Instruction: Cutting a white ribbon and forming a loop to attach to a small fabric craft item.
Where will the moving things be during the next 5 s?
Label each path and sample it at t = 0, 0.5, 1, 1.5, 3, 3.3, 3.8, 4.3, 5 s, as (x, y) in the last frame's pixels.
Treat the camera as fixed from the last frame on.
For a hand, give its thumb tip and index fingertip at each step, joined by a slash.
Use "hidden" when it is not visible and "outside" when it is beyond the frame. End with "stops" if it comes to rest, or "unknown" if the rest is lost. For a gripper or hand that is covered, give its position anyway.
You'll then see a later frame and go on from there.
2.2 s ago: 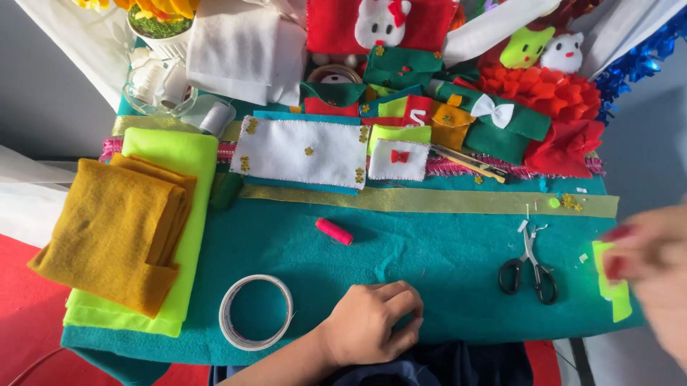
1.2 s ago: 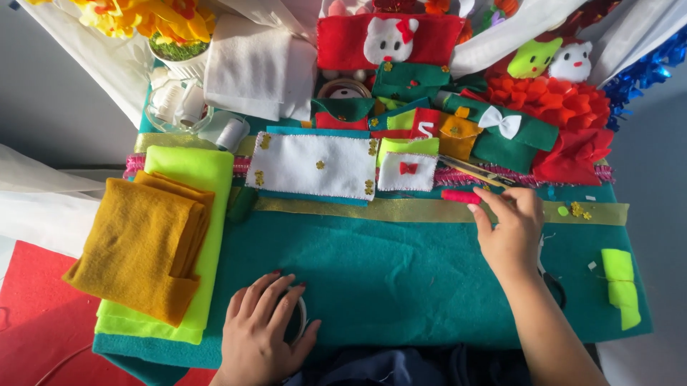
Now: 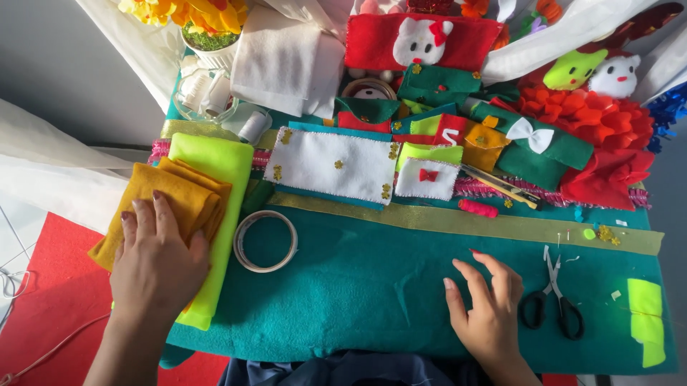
mustard yellow felt: (166, 214) (203, 228) (253, 247) (269, 190) (145, 257) (196, 260) (198, 248) (190, 243) (175, 234)
white felt ribbon strip: hidden hidden (179, 191) (341, 229) (484, 272) (485, 287) (447, 296) stops
right hand: (448, 281)/(452, 263) (457, 282)/(468, 264) (508, 311)/(434, 265) (494, 306)/(509, 262) (505, 283)/(522, 281) (508, 291)/(521, 282) (479, 288)/(493, 266) (500, 284)/(511, 266) (473, 310)/(478, 299)

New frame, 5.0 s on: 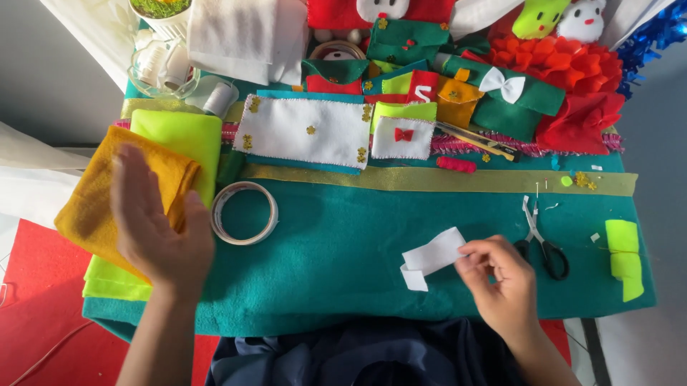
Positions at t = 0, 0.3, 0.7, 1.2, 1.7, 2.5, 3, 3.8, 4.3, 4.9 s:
white felt ribbon strip: (432, 254) (424, 250) (433, 247) (434, 228) (431, 216) (399, 242) (410, 234) (415, 229) (404, 246) (414, 248)
small white pouch with red bow: (403, 138) (403, 138) (403, 138) (403, 138) (403, 138) (403, 138) (403, 138) (413, 142) (431, 218) (425, 217)
left hand: (200, 197)/(159, 174) (415, 314)/(414, 242) (386, 251)/(376, 262) (338, 231)/(322, 233) (306, 206)/(298, 218) (289, 233)/(264, 227) (380, 146)/(354, 134) (391, 133)/(374, 135) (398, 208)/(387, 201) (386, 208)/(395, 208)
right hand: (456, 265)/(459, 253) (414, 283)/(414, 280) (492, 242)/(494, 237) (578, 212)/(580, 214) (569, 209)/(579, 213) (509, 232)/(513, 225) (506, 233)/(509, 221) (488, 221)/(491, 204) (477, 215)/(472, 211) (512, 210)/(510, 207)

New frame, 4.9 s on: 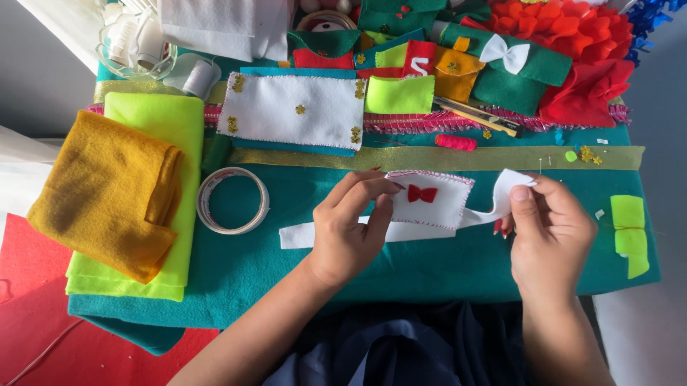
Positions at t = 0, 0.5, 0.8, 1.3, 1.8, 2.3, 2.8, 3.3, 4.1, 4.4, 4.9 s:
white felt ribbon strip: (413, 232) (504, 265) (454, 263) stops
small white pouch with red bow: (426, 199) (418, 215) (420, 201) (414, 191) (431, 203) (437, 201) (426, 187) (419, 177) (415, 166) (424, 148) (399, 111)
left hand: (384, 192)/(394, 191) (382, 186)/(383, 184) (386, 192)/(394, 184) (401, 205)/(390, 172) (420, 221)/(383, 163) (420, 214)/(405, 170) (410, 202)/(392, 158) (407, 197)/(386, 158) (396, 188)/(388, 174) (392, 168)/(398, 160) (368, 131)/(371, 121)
right hand: (517, 189)/(515, 186) (563, 189)/(566, 182) (488, 200)/(476, 188) (483, 188)/(465, 194) (468, 194)/(462, 193) (478, 199)/(472, 193) (482, 198)/(470, 173) (483, 199)/(477, 165) (480, 199)/(482, 169) (479, 197)/(479, 183) (481, 195)/(480, 187)

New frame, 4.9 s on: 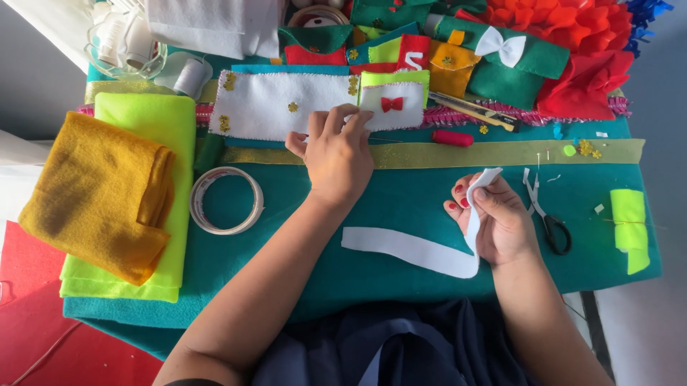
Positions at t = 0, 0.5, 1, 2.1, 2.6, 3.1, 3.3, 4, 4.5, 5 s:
white felt ribbon strip: (451, 263) (450, 262) (450, 261) (439, 235) (435, 234) (439, 235) (435, 232) (439, 218) (372, 179) (379, 223)
black-handled scissors: (536, 210) (536, 210) (536, 210) (536, 210) (536, 210) (534, 220) (560, 214) (530, 221) (525, 228) (557, 202)
left hand: (361, 128)/(364, 118) (362, 126)/(374, 111) (363, 127)/(372, 105) (411, 192)/(392, 154) (415, 197)/(399, 156) (413, 209)/(420, 168) (408, 203)/(411, 158) (432, 226)/(413, 159) (331, 167)/(284, 114) (323, 245)/(297, 220)
right hand: (477, 192)/(476, 184) (479, 190)/(474, 183) (479, 190)/(473, 183) (453, 199)/(446, 196) (531, 215)/(553, 212) (528, 237)/(551, 238) (548, 238)/(574, 240) (500, 257)/(506, 209) (489, 262)/(507, 219) (514, 222)/(546, 195)

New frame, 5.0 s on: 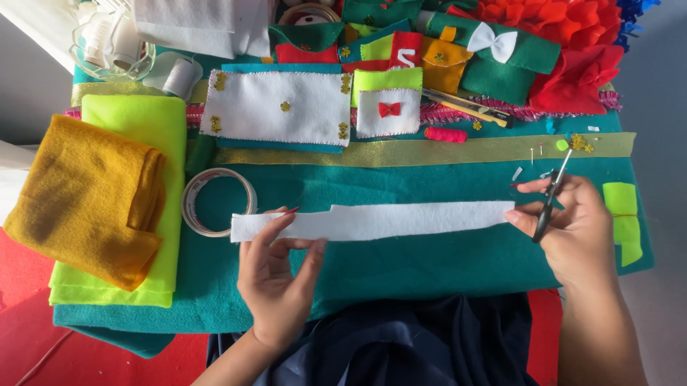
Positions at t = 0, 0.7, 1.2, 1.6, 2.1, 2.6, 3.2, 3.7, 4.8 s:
white felt ribbon strip: (376, 221) (368, 211) (381, 206) (383, 204) (382, 199) (387, 202) (389, 204) (388, 202) (383, 201)
black-handled scissors: (552, 196) (446, 264) (410, 260) (409, 247) (408, 236) stops
left hand: (319, 243)/(292, 219) (368, 249)/(367, 227) (376, 215)/(378, 214) (382, 217)/(381, 213) (382, 221)/(378, 199) (387, 225)/(384, 202) (387, 223)/(385, 203) (387, 223)/(384, 198) (388, 223)/(377, 190)
right hand: (509, 216)/(541, 189) (455, 265)/(435, 286) (418, 256)/(399, 294) (413, 244)/(400, 283) (405, 235)/(397, 269) stops

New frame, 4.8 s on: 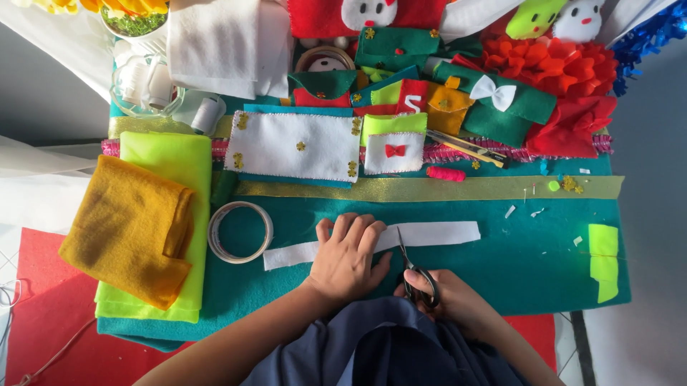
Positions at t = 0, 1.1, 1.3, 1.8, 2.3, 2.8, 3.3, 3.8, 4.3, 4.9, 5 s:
white felt ribbon strip: (386, 237) (382, 238) (381, 234) (387, 234) (378, 253) (377, 256) (377, 264) (378, 264) (375, 255) stops
black-handled scissors: (409, 267) (409, 267) (410, 265) (412, 263) (408, 277) (405, 279) (404, 280) (402, 280) (399, 273) stops
left hand: (389, 256)/(381, 227) (393, 268)/(375, 225) (402, 258)/(379, 226) (390, 239)/(395, 214) (387, 273)/(412, 239) (388, 275)/(410, 250) (388, 284)/(414, 258) (389, 286)/(414, 258) (389, 273)/(407, 251) (383, 271)/(407, 252) (383, 271)/(406, 252)
right hand: (402, 268)/(397, 298) (407, 273)/(399, 299) (405, 277)/(398, 291) (411, 286)/(400, 287) (413, 298)/(406, 304) (413, 300)/(384, 301) (414, 303)/(375, 288) (402, 305)/(375, 289) (399, 296)/(392, 301) stops

